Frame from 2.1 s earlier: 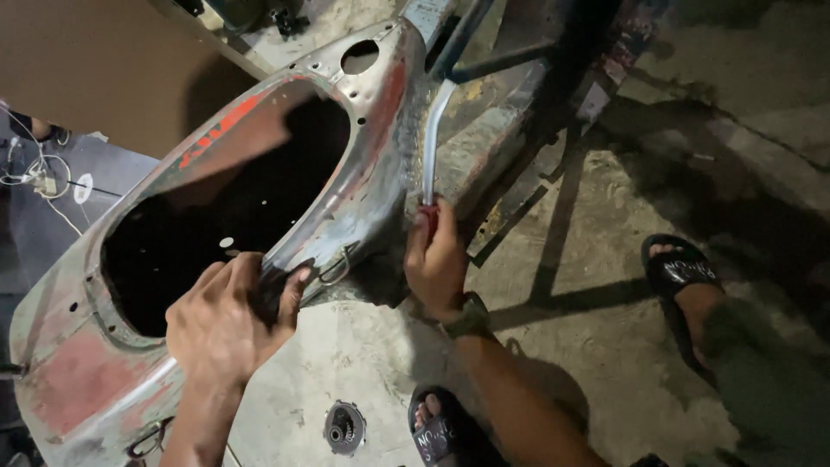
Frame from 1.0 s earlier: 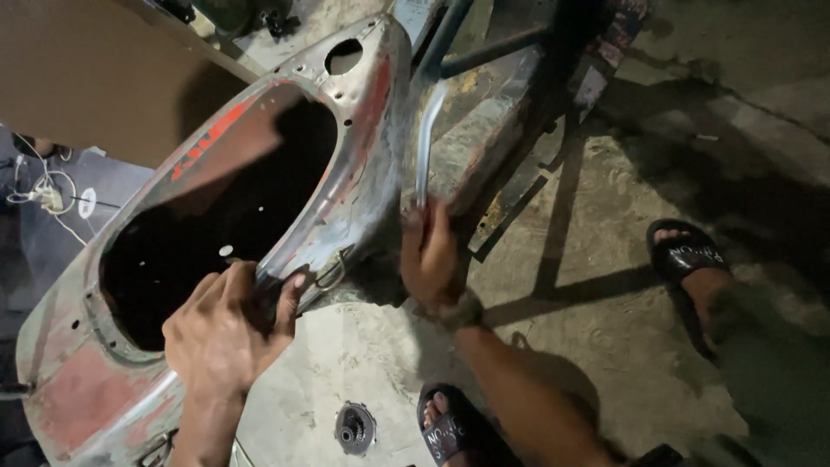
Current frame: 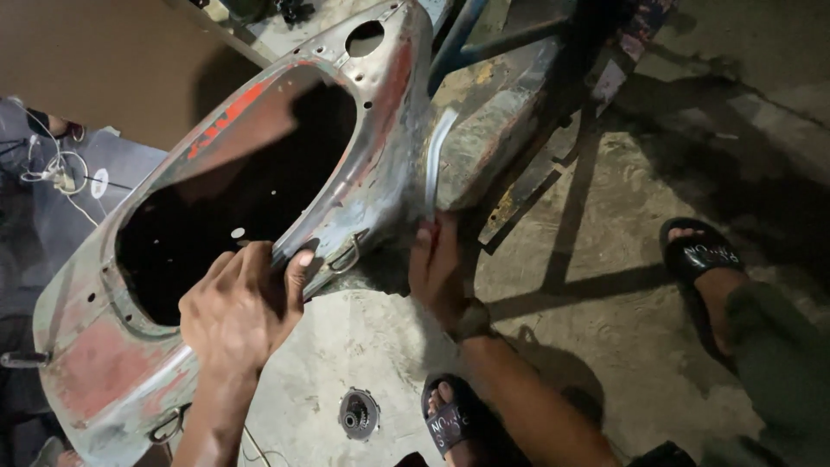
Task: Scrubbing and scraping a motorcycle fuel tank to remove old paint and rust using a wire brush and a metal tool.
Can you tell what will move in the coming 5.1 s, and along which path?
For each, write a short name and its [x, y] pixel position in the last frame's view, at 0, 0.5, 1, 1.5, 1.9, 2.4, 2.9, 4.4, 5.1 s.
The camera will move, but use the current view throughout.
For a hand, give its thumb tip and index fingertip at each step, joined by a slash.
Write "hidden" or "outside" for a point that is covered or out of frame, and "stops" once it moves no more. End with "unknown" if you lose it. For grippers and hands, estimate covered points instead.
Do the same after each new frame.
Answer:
wire brush with red handle: [431, 188] [425, 194] [427, 204] [427, 216] [414, 260] [413, 259] [426, 223] [438, 124] [435, 123]
left hand: [308, 259]/[272, 261] [303, 250]/[270, 258] [303, 246]/[272, 254] [306, 244]/[273, 253] [306, 248]/[273, 260] [307, 247]/[272, 261] [304, 249]/[269, 263] [291, 251]/[263, 277] [297, 252]/[261, 269]
right hand: [422, 236]/[424, 218] [418, 245]/[414, 230] [417, 249]/[417, 235] [416, 261]/[421, 248] [402, 293]/[404, 290] [400, 296]/[397, 290] [415, 257]/[419, 250] [437, 183]/[435, 172] [432, 168]/[430, 166]

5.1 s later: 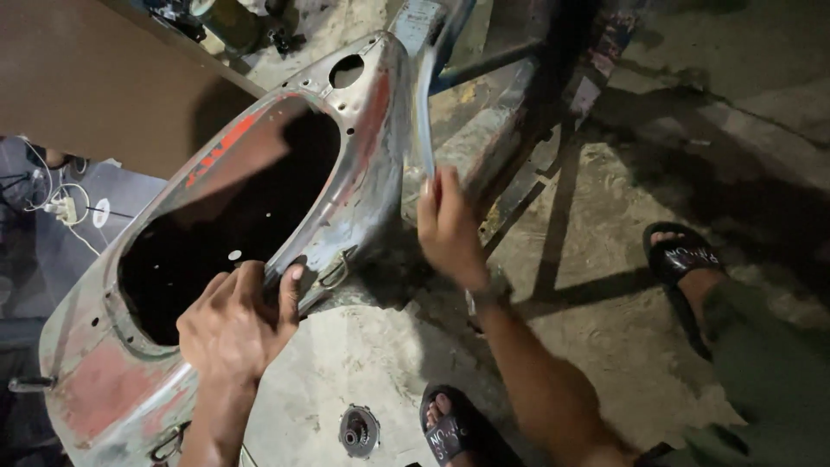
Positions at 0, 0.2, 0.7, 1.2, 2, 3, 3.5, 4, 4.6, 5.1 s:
wire brush with red handle: [425, 140] [422, 179] [419, 212] [420, 152] [421, 239] [424, 234] [422, 232] [414, 252] [418, 228] [418, 233]
left hand: [296, 271]/[262, 289] [291, 267]/[263, 296] [291, 265]/[263, 297] [297, 269]/[267, 285] [303, 266]/[270, 280] [308, 262]/[278, 270] [314, 249]/[282, 258] stops
right hand: [425, 184]/[423, 182] [423, 224]/[421, 212] [418, 255]/[416, 245] [423, 201]/[421, 197] [413, 279]/[414, 273] [404, 276]/[408, 271] [408, 275]/[414, 267] [402, 292]/[408, 288] [408, 276]/[413, 270] [410, 273]/[418, 268]

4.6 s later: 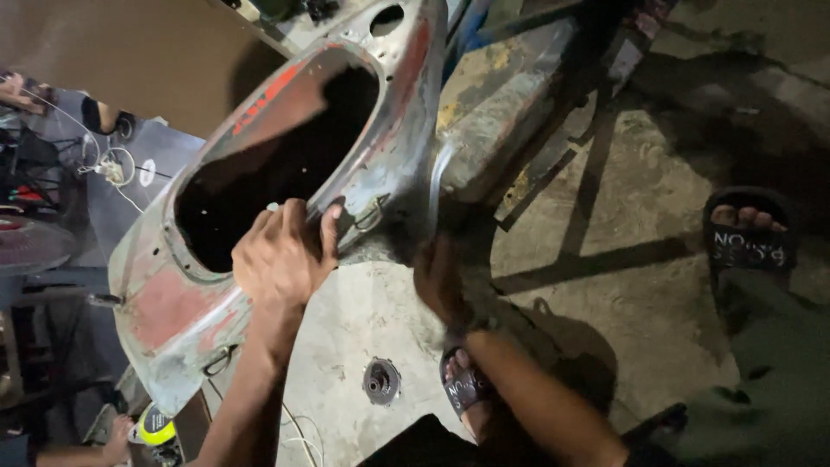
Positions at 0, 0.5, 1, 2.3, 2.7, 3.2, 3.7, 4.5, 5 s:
wire brush with red handle: [433, 208] [433, 212] [430, 219] [439, 210] [438, 214] [427, 232] [430, 220] [424, 225] [417, 231]
right hand: [421, 253]/[426, 248] [423, 251]/[431, 247] [416, 254]/[421, 247] [427, 248]/[430, 239] [423, 253]/[424, 249] [411, 268]/[410, 262] [413, 261]/[407, 267] [405, 266]/[397, 277] [396, 274]/[392, 281]

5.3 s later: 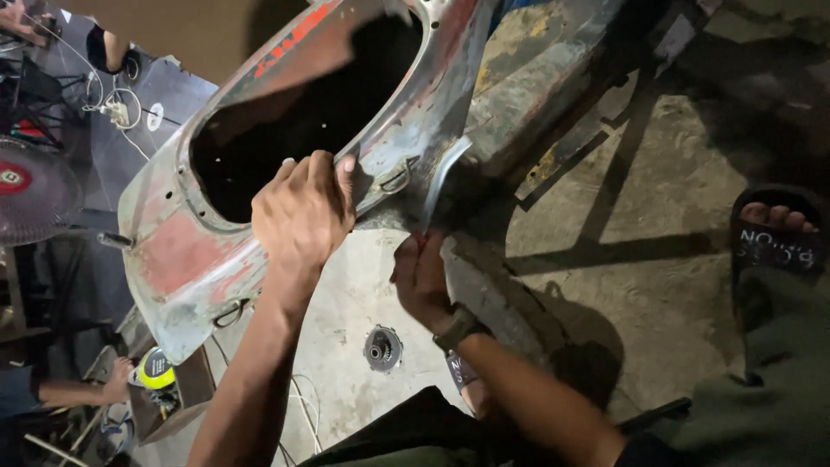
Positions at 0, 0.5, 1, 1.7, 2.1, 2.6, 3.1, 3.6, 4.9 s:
wire brush with red handle: [432, 197] [428, 201] [442, 186] [416, 216] [430, 196] stops
right hand: [408, 245]/[405, 242] [404, 250]/[403, 238] [415, 233]/[408, 229] [396, 262]/[391, 255] [408, 239]/[401, 236] [409, 232]/[403, 234] [407, 240]/[400, 232] [403, 233]/[386, 240] [401, 238]/[399, 236]

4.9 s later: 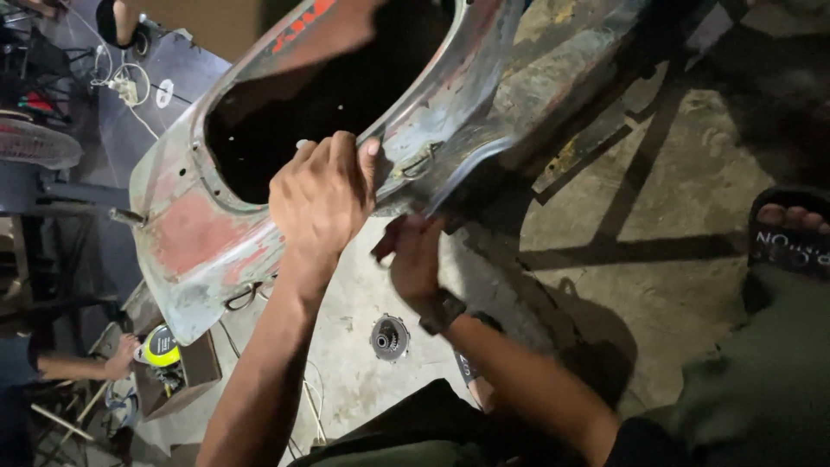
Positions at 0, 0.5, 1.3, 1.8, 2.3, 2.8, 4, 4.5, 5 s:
wire brush with red handle: [450, 184] [457, 181] [419, 209] [432, 200] [453, 188] [440, 197] [436, 204] [430, 212] [422, 218]
right hand: [413, 224]/[411, 221] [416, 217]/[402, 221] [402, 248]/[387, 241] [406, 234]/[397, 228] [421, 223]/[411, 218] [410, 236]/[406, 230] [406, 242]/[399, 232] [406, 248]/[401, 241] [403, 250]/[398, 243]

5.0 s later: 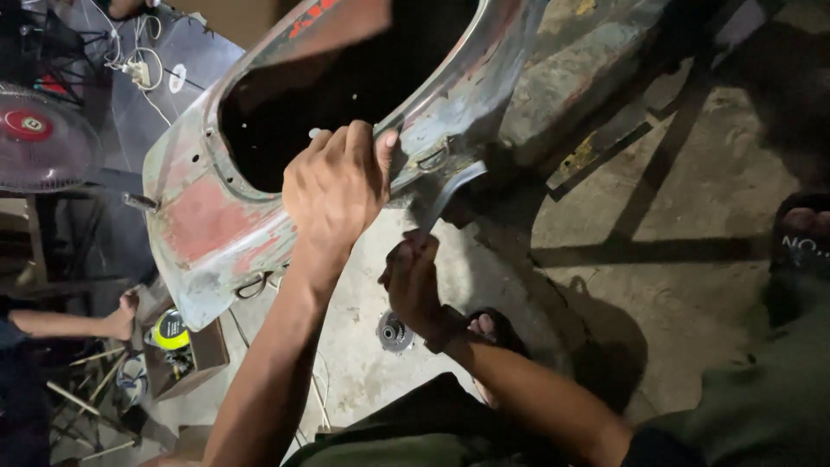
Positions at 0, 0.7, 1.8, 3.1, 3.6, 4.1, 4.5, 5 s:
wire brush with red handle: [434, 210] [467, 177] [472, 168] [442, 193] [481, 172] [481, 168] [474, 167] [529, 120]
right hand: [415, 241]/[409, 234] [434, 212]/[424, 213] [443, 207]/[438, 190] [410, 232]/[406, 221] [425, 207]/[434, 192] [437, 201]/[436, 193] [439, 205]/[432, 199] [492, 168]/[502, 155]

